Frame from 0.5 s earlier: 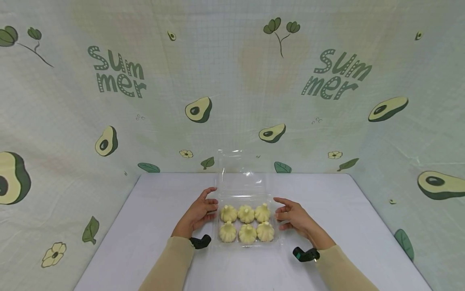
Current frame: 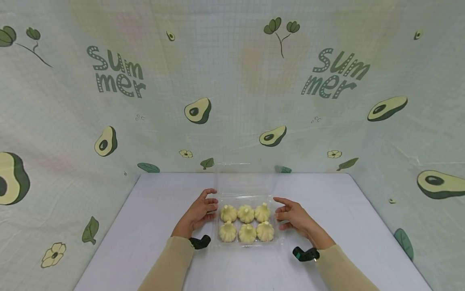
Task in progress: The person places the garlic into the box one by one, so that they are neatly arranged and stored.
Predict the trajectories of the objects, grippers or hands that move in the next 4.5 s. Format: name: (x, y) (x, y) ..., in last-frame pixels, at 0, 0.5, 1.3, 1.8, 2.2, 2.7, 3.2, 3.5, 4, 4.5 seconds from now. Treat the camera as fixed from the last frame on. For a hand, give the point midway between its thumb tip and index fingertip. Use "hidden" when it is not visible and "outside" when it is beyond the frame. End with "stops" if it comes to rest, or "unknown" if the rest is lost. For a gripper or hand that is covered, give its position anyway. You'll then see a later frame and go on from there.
left hand: (217, 201) (217, 202) (216, 203) (216, 210) (216, 215) (215, 223) (216, 231) (216, 239) (218, 248) (220, 250)
right hand: (276, 209) (277, 208) (279, 209) (277, 208) (277, 209) (277, 209) (278, 210) (277, 210) (279, 211) (284, 220)

